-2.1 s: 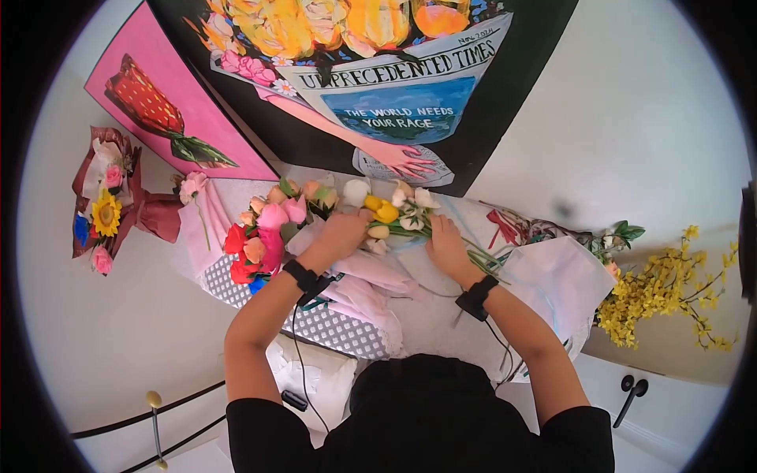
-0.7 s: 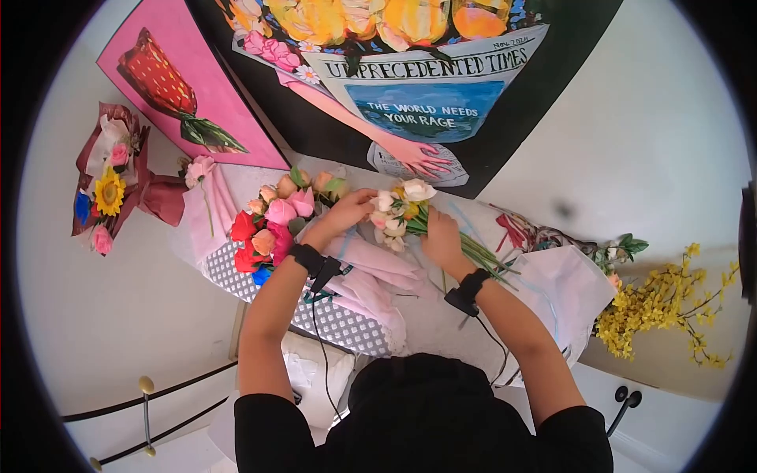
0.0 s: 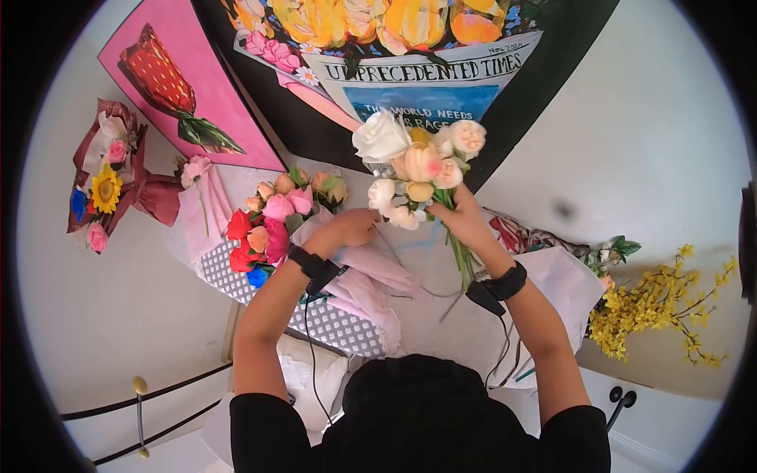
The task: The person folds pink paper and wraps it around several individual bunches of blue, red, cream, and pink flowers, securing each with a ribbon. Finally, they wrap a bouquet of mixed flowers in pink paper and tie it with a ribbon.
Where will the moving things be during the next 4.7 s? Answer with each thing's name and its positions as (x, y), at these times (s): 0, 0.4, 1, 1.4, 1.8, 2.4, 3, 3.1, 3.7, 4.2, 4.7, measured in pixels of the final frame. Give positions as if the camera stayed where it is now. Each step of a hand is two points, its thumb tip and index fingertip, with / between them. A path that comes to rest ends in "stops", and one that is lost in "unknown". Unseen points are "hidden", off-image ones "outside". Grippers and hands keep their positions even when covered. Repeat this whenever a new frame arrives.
bunch of cream, peach and yellow flowers: (423, 171) (523, 160) (503, 192) (502, 191) (505, 202) (508, 208) (516, 215) (510, 216) (519, 214) (544, 182) (537, 180)
light blue ribbon: (416, 242) (416, 242) (440, 202) (449, 221) (461, 249) stops
left hand: (373, 234)/(374, 226) (421, 251)/(427, 212) (453, 248)/(458, 236) (482, 184)/(479, 103) (521, 158)/(530, 143) (512, 180)/(500, 163) (510, 201)/(522, 193) (505, 203)/(515, 195) (535, 170)/(531, 163) (526, 206)/(547, 136) (516, 189)/(520, 138)
right hand: (429, 207)/(431, 181) (490, 191)/(490, 178) (469, 225)/(465, 209) (471, 221)/(481, 189) (493, 213)/(484, 190) (466, 230)/(478, 196) (466, 225)/(470, 200) (461, 226)/(464, 201) (476, 219)/(479, 200) (522, 194)/(520, 182) (503, 209)/(504, 181)

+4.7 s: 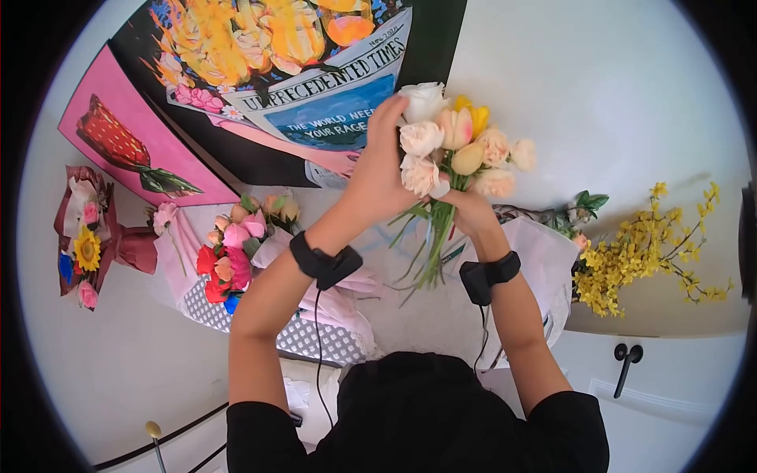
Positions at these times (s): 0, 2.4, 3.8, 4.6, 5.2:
bunch of cream, peach and yellow flowers: (455, 154) (432, 183) (339, 167) (327, 153) (317, 143)
pale pink wrapping paper sheet: (538, 266) (538, 266) (537, 268) (546, 226) (424, 268)
left hand: (432, 168)/(418, 117) (439, 227)/(431, 204) (371, 184)/(372, 206) (365, 172)/(369, 189) (370, 178)/(371, 190)
right hand: (431, 192)/(428, 164) (416, 220)/(418, 201) (504, 232)/(506, 224) (539, 192)/(541, 192) (402, 223)/(397, 208)

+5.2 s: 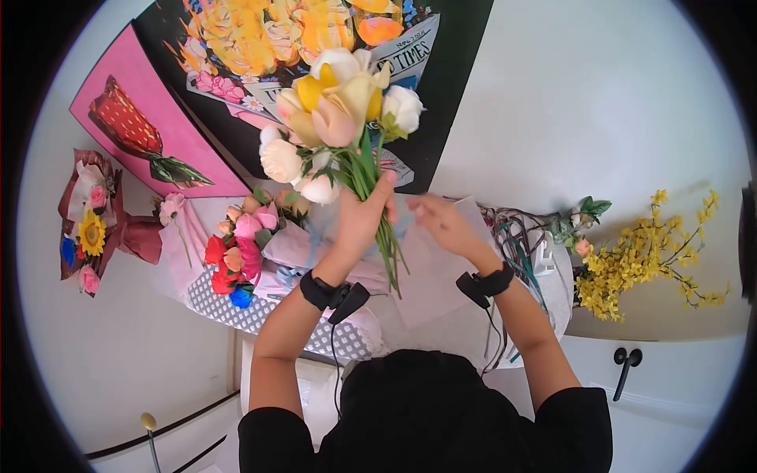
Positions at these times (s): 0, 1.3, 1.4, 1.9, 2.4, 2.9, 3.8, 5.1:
bunch of cream, peach and yellow flowers: (341, 136) (467, 212) (467, 211) (486, 227) (454, 207) (450, 184) (398, 245) (403, 231)
pale pink wrapping paper sheet: (438, 263) (443, 294) (443, 294) (443, 294) (443, 294) (436, 285) (441, 261) (458, 250)
left hand: (390, 173)/(390, 185) (450, 160)/(457, 154) (439, 155)/(444, 151) (409, 167)/(424, 160) (431, 200)/(438, 186) (412, 270)/(401, 259) (410, 281)/(417, 270) (424, 250)/(425, 242)
right hand: (416, 220)/(411, 205) (430, 221)/(440, 209) (434, 223)/(445, 210) (453, 227)/(461, 221) (455, 226)/(465, 222) (459, 202)/(462, 181) (399, 256)/(397, 237) (451, 223)/(428, 236)

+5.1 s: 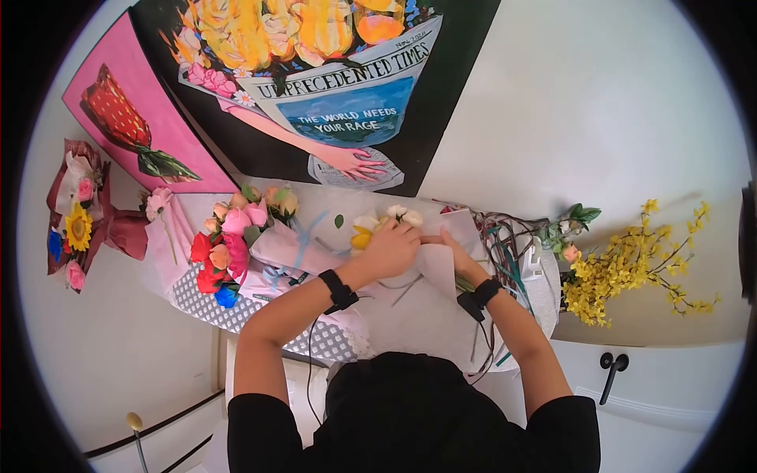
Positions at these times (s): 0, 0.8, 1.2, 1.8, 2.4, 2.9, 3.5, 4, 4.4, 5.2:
bunch of cream, peach and yellow flowers: (393, 234) (393, 232) (393, 232) (393, 232) (393, 232) (385, 239) stops
pale pink wrapping paper sheet: (447, 254) (445, 242) (444, 243) (444, 244) (442, 244) (444, 245) (441, 253) (430, 261) (432, 267) (438, 252)
left hand: (412, 252)/(413, 245) (411, 231)/(407, 231) (412, 233)/(406, 233) (412, 239)/(412, 229) (411, 240)/(420, 222) (414, 262)/(418, 238) (413, 262)/(415, 237) (410, 260)/(411, 233) (409, 267)/(426, 240) (417, 251)/(413, 219)
right hand: (440, 226)/(416, 239) (452, 258)/(448, 256) (461, 255)/(461, 253) (460, 262)/(456, 246) (458, 263)/(452, 247) (473, 242)/(487, 223) (462, 250)/(463, 238) (443, 286)/(429, 266) (440, 288)/(425, 274) (466, 258)/(460, 242)

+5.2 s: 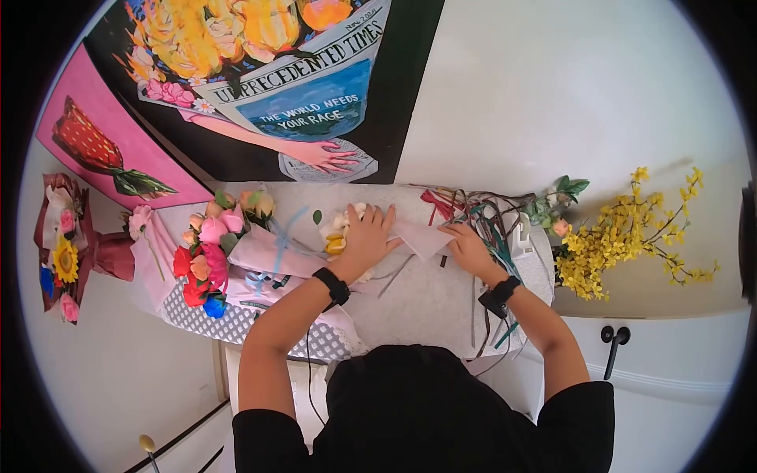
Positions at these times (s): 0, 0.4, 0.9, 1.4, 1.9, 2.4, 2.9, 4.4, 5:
bunch of cream, peach and yellow flowers: (358, 235) (357, 234) (352, 230) (352, 232) (350, 232) (350, 221) (353, 228) (352, 193) (355, 193)
pale pink wrapping paper sheet: (420, 239) (417, 243) (411, 231) (408, 231) (404, 232) (405, 221) (404, 232) (403, 219) (406, 213)
left hand: (399, 239)/(391, 207) (388, 233)/(371, 210) (386, 223)/(377, 210) (385, 245)/(382, 223) (385, 239)/(384, 209) (382, 229)/(385, 211) (358, 247)/(374, 206) (357, 221)/(361, 213) (402, 244)/(410, 243)
right hand: (451, 242)/(443, 226) (450, 251)/(443, 230) (441, 239)/(435, 220) (441, 236)/(430, 221) (442, 247)/(421, 236) (441, 233)/(424, 215) (437, 231)/(439, 232) (430, 232)/(426, 232) (435, 231)/(429, 227)

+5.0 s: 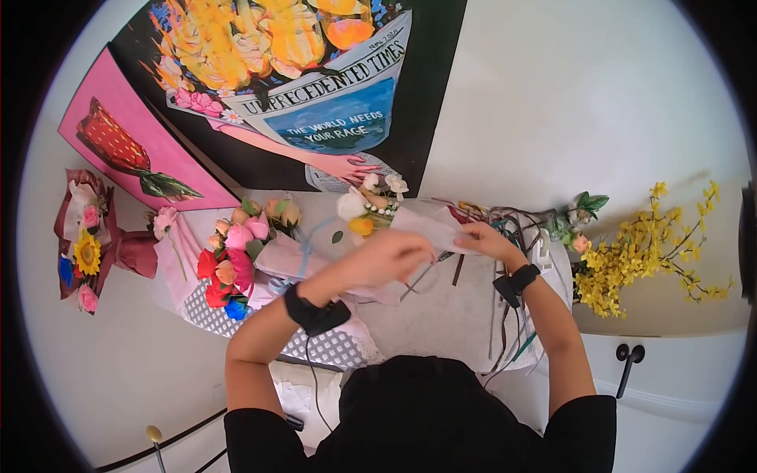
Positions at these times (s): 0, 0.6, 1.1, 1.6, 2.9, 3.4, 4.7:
bunch of cream, peach and yellow flowers: (378, 207) (364, 215) (362, 218) (361, 220) (340, 210) (332, 212) (302, 211)
pale pink wrapping paper sheet: (428, 227) (432, 234) (423, 241) (429, 245) (428, 229) (419, 226) (392, 216)
thin grey ribbon: (419, 276) (431, 288) stops
light blue ribbon: (388, 271) (388, 271) (388, 271) (388, 271) (388, 271) (388, 271) (391, 243)
left hand: (423, 258)/(430, 257) (404, 240)/(426, 213) (424, 232)/(430, 217) (407, 244)/(421, 233) (379, 237)/(401, 221) (371, 235)/(390, 218) (349, 228)/(360, 210)
right hand: (456, 245)/(451, 241) (449, 237)/(446, 238) (446, 245)/(432, 228) (444, 241)/(443, 235) (480, 231)/(482, 229) (460, 237)/(456, 214) (418, 248)/(420, 251)

